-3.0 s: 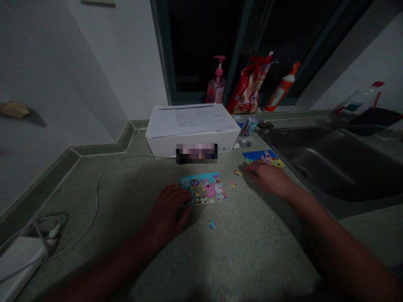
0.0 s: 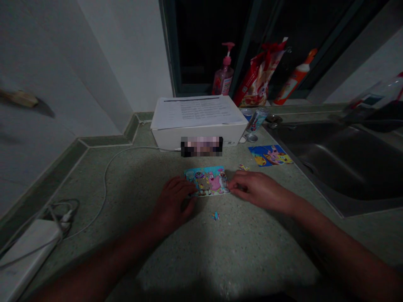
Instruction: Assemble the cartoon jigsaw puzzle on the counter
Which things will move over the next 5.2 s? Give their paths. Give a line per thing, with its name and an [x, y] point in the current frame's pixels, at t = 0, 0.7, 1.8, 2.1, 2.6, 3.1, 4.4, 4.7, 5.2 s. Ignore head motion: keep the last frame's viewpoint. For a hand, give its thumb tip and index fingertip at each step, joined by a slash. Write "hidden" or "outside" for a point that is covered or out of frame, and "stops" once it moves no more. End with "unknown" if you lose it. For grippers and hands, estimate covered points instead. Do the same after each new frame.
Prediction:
blue puzzle piece: [216, 216] [216, 216] [206, 201] [206, 202] [203, 204] [203, 199] [206, 173] stops
left hand: [194, 197]/[198, 193] [194, 197]/[197, 192] [200, 209]/[203, 208] [200, 207]/[203, 209] [197, 205]/[202, 206] [196, 205]/[202, 206] [193, 198]/[199, 192] stops
right hand: [233, 188]/[230, 192] [221, 218]/[218, 217] [207, 206]/[210, 205] [206, 206]/[209, 205] [208, 207]/[205, 203] [208, 206]/[205, 208] [211, 174]/[206, 176] stops

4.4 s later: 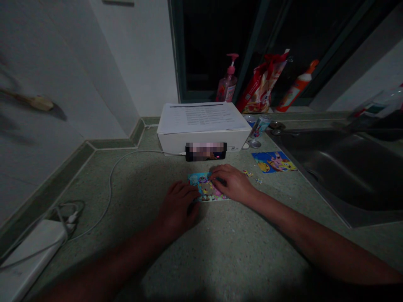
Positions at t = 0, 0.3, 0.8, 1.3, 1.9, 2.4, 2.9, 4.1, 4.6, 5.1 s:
right hand: [214, 179]/[210, 181] [214, 180]/[209, 182] [214, 180]/[209, 183] [214, 180]/[209, 180] [217, 181]/[211, 181] [218, 182]/[211, 182] [219, 184]/[211, 185] [252, 170]/[248, 171] [246, 172]/[244, 171] [246, 172]/[246, 173]

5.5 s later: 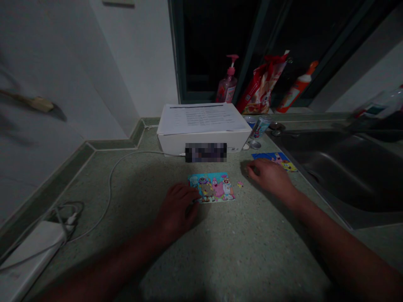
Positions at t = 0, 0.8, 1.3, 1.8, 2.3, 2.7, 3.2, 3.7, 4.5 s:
yellow and brown puzzle piece: [247, 169] [208, 209] [207, 209] [206, 206] [207, 205] [212, 189] [210, 190] [209, 193] [208, 194]
left hand: [197, 202]/[201, 200] [203, 212]/[206, 214] [202, 213]/[206, 212] [201, 212]/[206, 211] [202, 212]/[206, 213] [196, 202]/[199, 199] [198, 203]/[201, 201] stops
right hand: [248, 168]/[247, 171] [211, 212]/[209, 213] [210, 215]/[206, 213] [211, 210]/[207, 205] [212, 210]/[208, 202] [218, 193]/[215, 188] [215, 191]/[212, 188] [214, 194]/[211, 190] [215, 193]/[208, 192]

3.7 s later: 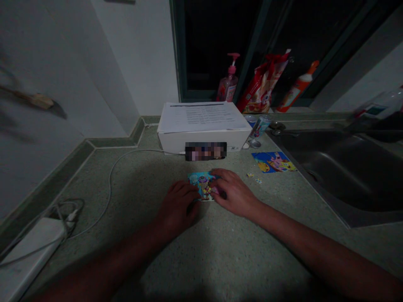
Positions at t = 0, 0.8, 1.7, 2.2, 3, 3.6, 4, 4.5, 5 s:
right hand: [214, 192]/[211, 188] [214, 192]/[207, 191] [230, 181]/[220, 178] [260, 171]/[256, 174] [251, 175]/[250, 175] [252, 175]/[249, 175] [252, 175]/[249, 175] [255, 175]/[250, 176] [253, 177]/[252, 181]

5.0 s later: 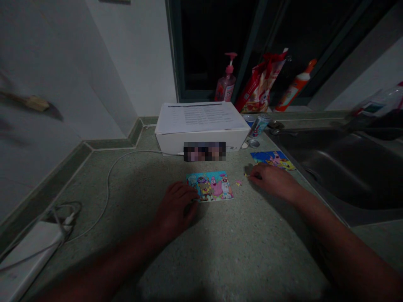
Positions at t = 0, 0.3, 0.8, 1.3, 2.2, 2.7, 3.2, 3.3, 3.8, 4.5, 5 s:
right hand: [252, 177]/[251, 181] [250, 177]/[250, 181] [253, 176]/[250, 180] [251, 177]/[248, 181] [246, 176]/[244, 175] [252, 174]/[247, 174] [248, 177]/[243, 178] [244, 180]/[241, 179] [242, 183]/[241, 186] [242, 184]/[239, 182] [240, 184]/[237, 182]

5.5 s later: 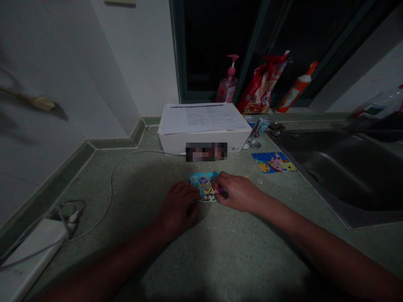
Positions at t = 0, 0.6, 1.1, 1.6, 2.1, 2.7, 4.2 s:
pale blue and white puzzle piece: [259, 181] [259, 181] [259, 181] [259, 181] [259, 181] hidden [250, 176]
right hand: [219, 193]/[218, 191] [218, 191]/[218, 190] [218, 191]/[218, 190] [216, 190]/[216, 189] [216, 191]/[215, 193] [239, 179]/[236, 181] [253, 179]/[247, 177]

